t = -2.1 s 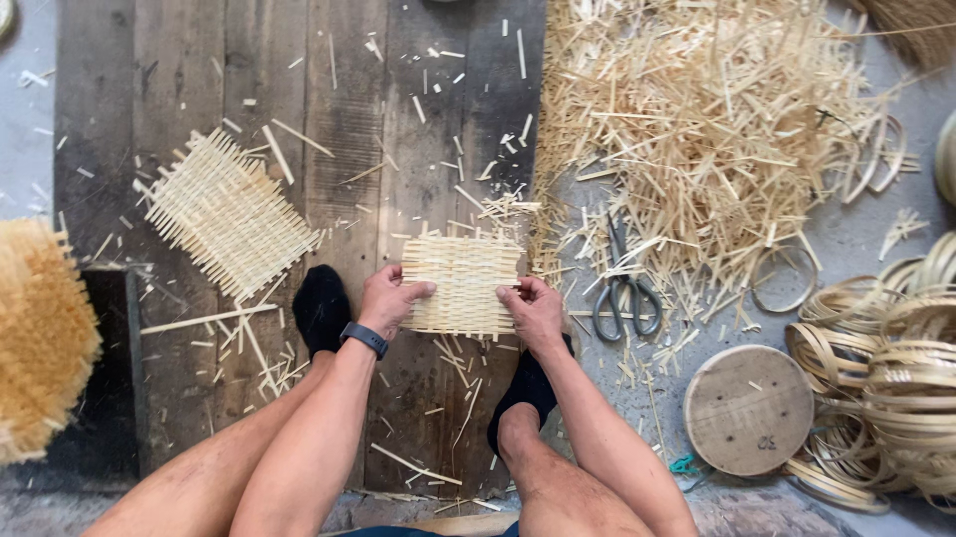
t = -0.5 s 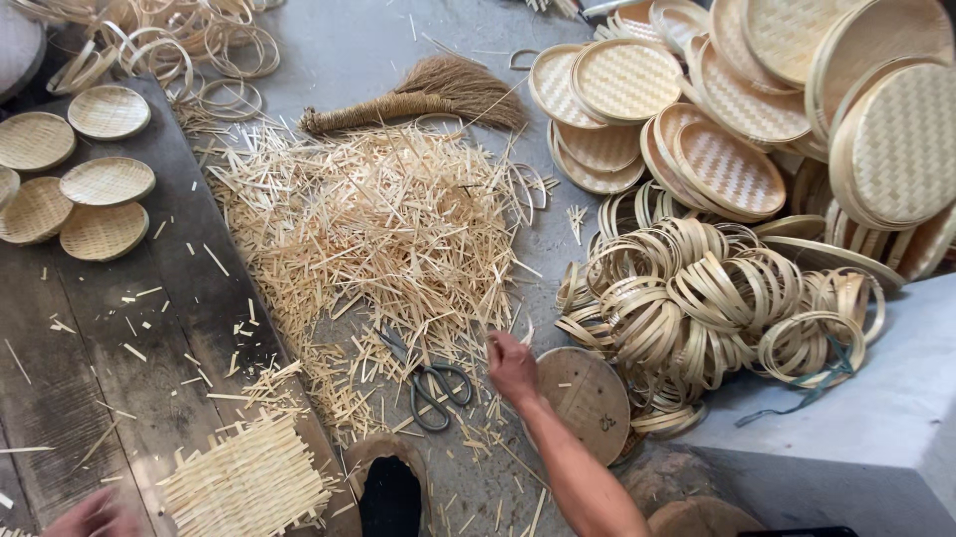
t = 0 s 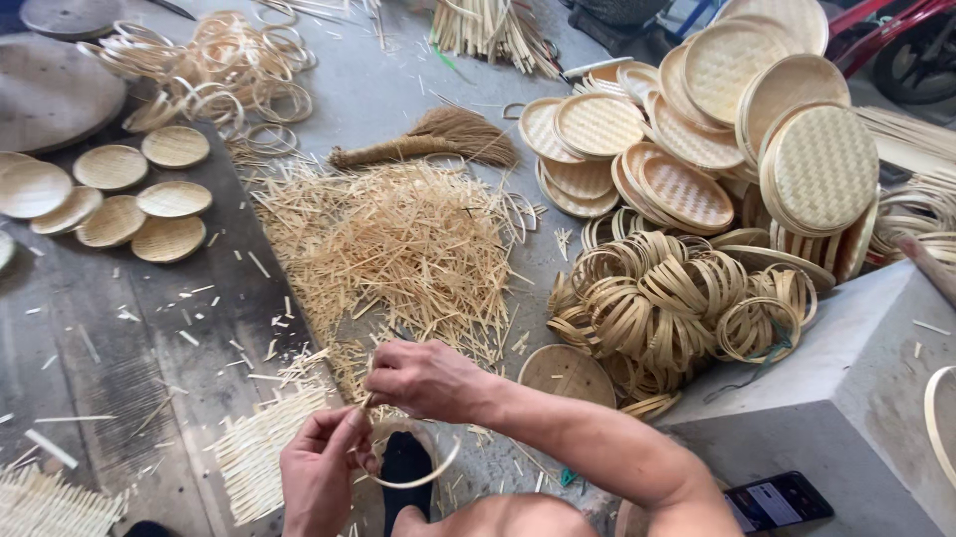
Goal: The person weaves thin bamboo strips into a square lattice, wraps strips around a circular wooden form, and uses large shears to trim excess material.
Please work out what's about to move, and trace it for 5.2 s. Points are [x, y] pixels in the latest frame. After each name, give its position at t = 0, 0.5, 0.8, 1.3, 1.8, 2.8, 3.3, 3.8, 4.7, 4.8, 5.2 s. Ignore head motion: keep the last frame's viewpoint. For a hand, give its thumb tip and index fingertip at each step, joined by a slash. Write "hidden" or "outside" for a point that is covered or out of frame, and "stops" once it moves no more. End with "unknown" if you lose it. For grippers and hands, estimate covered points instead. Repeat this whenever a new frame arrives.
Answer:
small woven bamboo mat: [269, 452] [269, 452] [269, 452] [269, 452] [269, 452] [269, 452] [269, 452] [269, 452] [269, 452] [269, 452] [336, 426]
thin bamboo hoop: [406, 443] outside outside [247, 524] [255, 512] [265, 477] [284, 467] [290, 464] [314, 444] [315, 443] [319, 418]
left hand: [348, 409]/[359, 410] [202, 480]/outside [182, 486]/[222, 528] [212, 473]/[227, 488] [224, 464]/[236, 482] [229, 475]/[232, 480] [261, 483]/[252, 481] [268, 481]/[259, 477] [286, 453]/[277, 452] [285, 451]/[277, 451] [305, 398]/[305, 386]
right hand: [371, 404]/[369, 387] [260, 535]/[268, 522] [228, 527]/[233, 504] [309, 434]/[301, 464] [304, 431]/[321, 463] [321, 453]/[324, 443] [328, 442]/[334, 432] [326, 435]/[332, 429] [348, 423]/[353, 417] [348, 421]/[353, 415] [323, 450]/[328, 474]

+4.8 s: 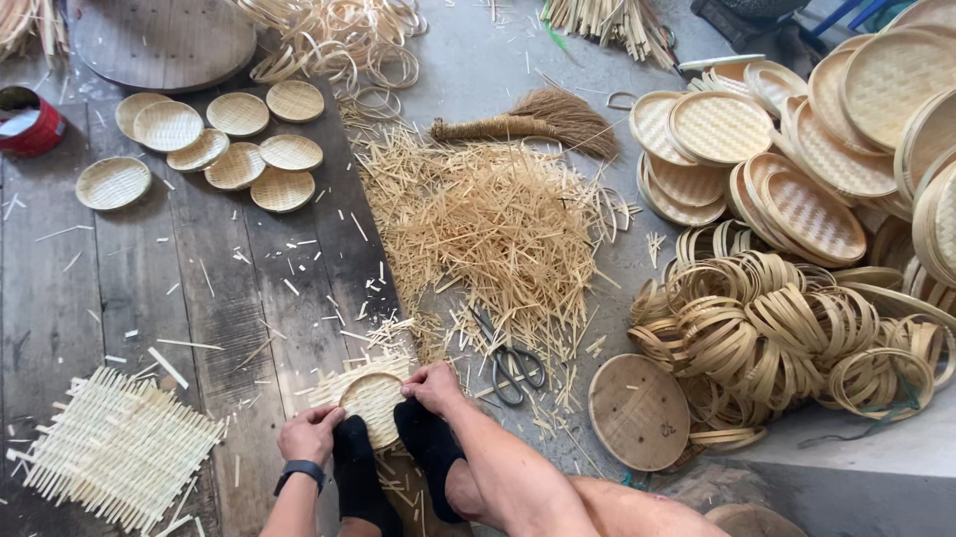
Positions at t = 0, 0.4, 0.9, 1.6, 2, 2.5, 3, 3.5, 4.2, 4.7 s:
small woven bamboo mat: [370, 400] [382, 387] [384, 380] [379, 393] [380, 393] [375, 392] [354, 403] [375, 407] [362, 390] [374, 378]
thin bamboo hoop: [373, 407] [382, 386] [385, 381] [382, 391] [382, 391] [375, 390] [354, 403] hidden hidden hidden
round wooden form with block handle: hidden hidden hidden hidden hidden hidden hidden [359, 394] [370, 394] [379, 393]
large metal shears: [505, 359] [505, 359] [505, 359] [505, 359] [505, 359] [505, 359] [505, 359] [482, 361] [501, 409] [448, 420]
left hand: [339, 410]/[330, 408] [369, 362]/[368, 350] [370, 351]/[369, 350] [372, 354]/[373, 359] [370, 351]/[374, 362] [344, 373]/[345, 372] [342, 392]/[332, 376] [368, 437]/[365, 417] [375, 404]/[384, 380] [397, 408]/[382, 380]
right hand: [404, 389]/[408, 384] [377, 414]/[380, 438] [391, 394]/[394, 408] [391, 360]/[407, 370] [391, 360]/[406, 371] [395, 367]/[402, 373] [521, 296]/[528, 295] [496, 388]/[506, 370] [493, 432]/[506, 425] [451, 415]/[468, 391]

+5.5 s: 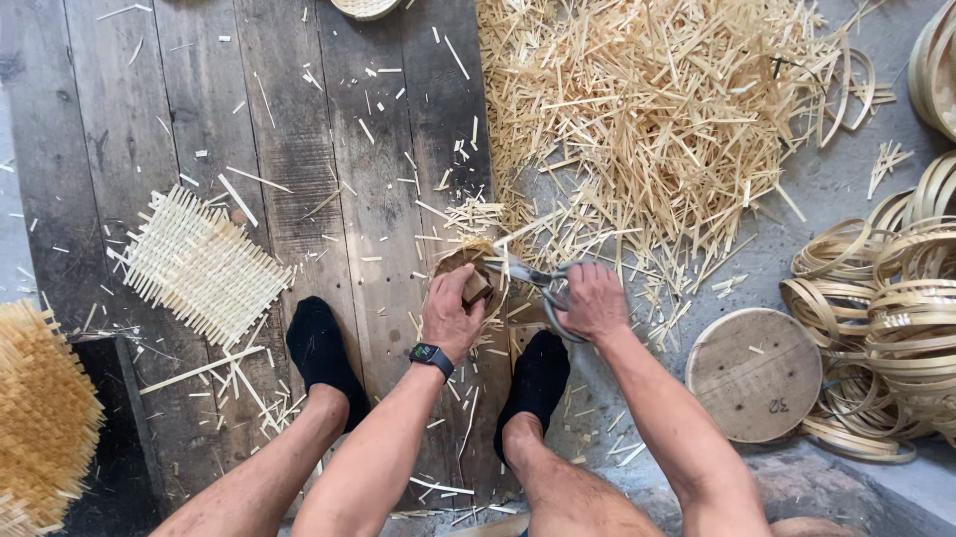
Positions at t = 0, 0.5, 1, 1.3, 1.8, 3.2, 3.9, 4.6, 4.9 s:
round wooden form with block handle: [469, 280] [464, 281] [470, 287] [471, 291] [472, 292] [481, 302] [481, 303] [494, 307] [496, 309]
large metal shears: [541, 282] [532, 282] [531, 278] [550, 289] [549, 285] [536, 283] [532, 274] [610, 265] [610, 265]
left hand: [477, 302]/[470, 268] [489, 300]/[479, 269] [478, 310]/[491, 282] [478, 314]/[473, 272] [481, 322]/[485, 283] [479, 321]/[497, 297] [478, 316]/[498, 300] [506, 323]/[506, 295] [507, 327]/[508, 300]
right hand: [556, 295]/[575, 280] [545, 295]/[566, 281] [553, 292]/[571, 275] [571, 295]/[584, 286] [573, 295]/[587, 287] [564, 293]/[579, 281] [560, 280]/[575, 265] [534, 305]/[535, 301] [519, 305]/[523, 306]

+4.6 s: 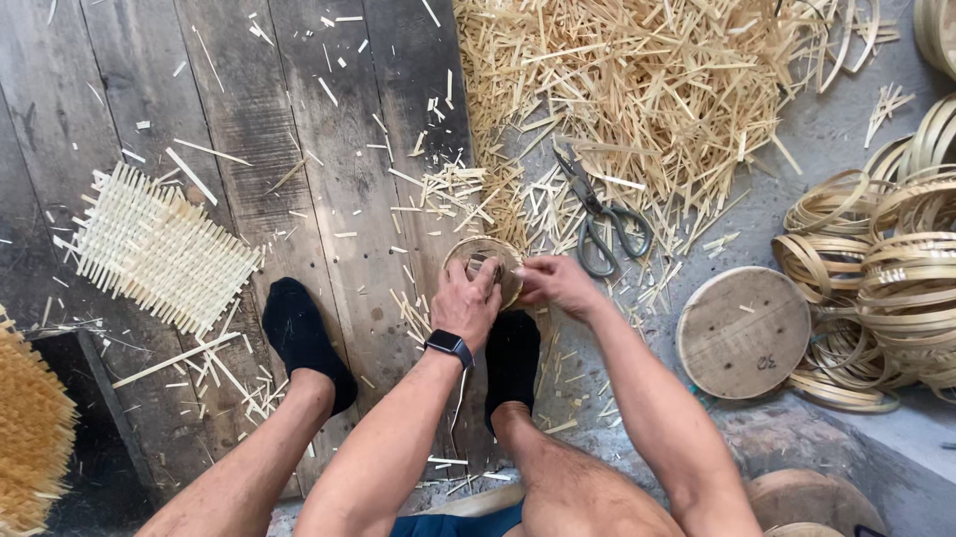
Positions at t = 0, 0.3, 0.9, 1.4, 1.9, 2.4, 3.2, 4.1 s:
left hand: [496, 289]/[495, 260] [498, 293]/[497, 265] [500, 297]/[490, 258] [456, 273]/[452, 262] [453, 282]/[446, 269] [453, 282]/[444, 270] [453, 284]/[458, 291] [452, 293]/[448, 295]
right hand: [525, 269]/[526, 265] [510, 270]/[515, 271] [510, 270]/[517, 272] [510, 273]/[515, 273] [511, 270]/[513, 269] [510, 269]/[513, 267] [503, 277]/[507, 280] [509, 277]/[505, 277]

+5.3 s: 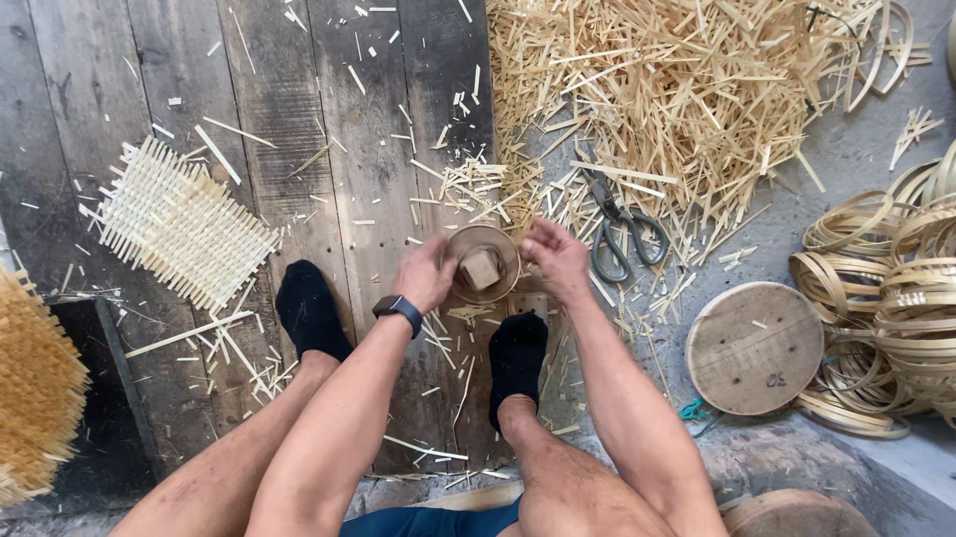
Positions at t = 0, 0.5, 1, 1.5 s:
left hand: [455, 262]/[444, 231] [446, 273]/[429, 248] [446, 270]/[427, 247] [427, 274]/[430, 263]
right hand: [519, 250]/[527, 227] [503, 261]/[508, 262] stops

